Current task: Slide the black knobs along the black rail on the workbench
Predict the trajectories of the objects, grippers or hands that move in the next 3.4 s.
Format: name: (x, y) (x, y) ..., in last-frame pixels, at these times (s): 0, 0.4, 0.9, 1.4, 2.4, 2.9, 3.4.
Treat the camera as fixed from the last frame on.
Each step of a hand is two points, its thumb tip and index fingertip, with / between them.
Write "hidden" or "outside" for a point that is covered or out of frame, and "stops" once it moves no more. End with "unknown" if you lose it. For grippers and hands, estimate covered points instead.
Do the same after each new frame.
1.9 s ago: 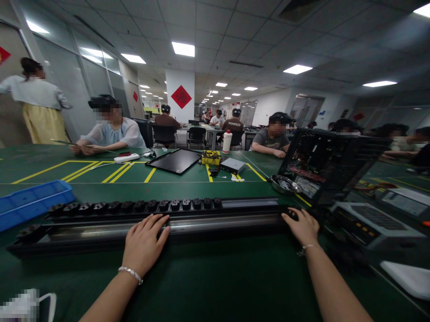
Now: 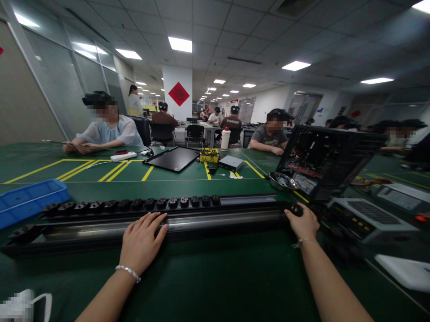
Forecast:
black knob: (296, 210) (297, 210) (299, 211) (303, 212) (306, 212) (315, 213) (324, 212)
right hand: (287, 209)/(295, 205) (287, 209)/(296, 206) (288, 209)/(298, 207) (296, 207)/(298, 206) (297, 211)/(294, 210) (302, 211)/(304, 209) (314, 213)/(314, 208)

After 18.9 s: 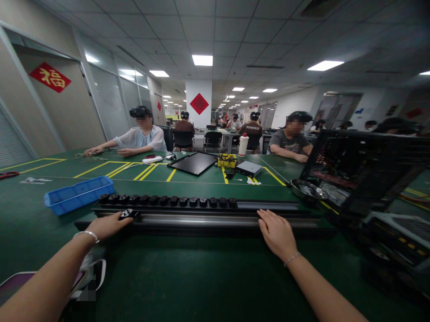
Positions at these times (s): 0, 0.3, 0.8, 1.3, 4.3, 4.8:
black knob: (128, 214) (129, 214) hidden hidden (137, 214) (138, 214)

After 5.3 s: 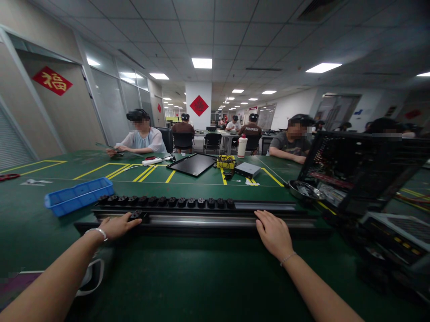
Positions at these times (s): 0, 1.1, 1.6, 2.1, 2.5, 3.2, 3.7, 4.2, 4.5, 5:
black knob: (137, 215) (139, 215) (141, 215) (142, 215) (142, 215) (146, 215) (148, 215) stops
left hand: (135, 223)/(138, 220) (141, 220)/(134, 221) (142, 219)/(137, 217) (140, 223)/(143, 219) (145, 219)/(138, 219) unknown

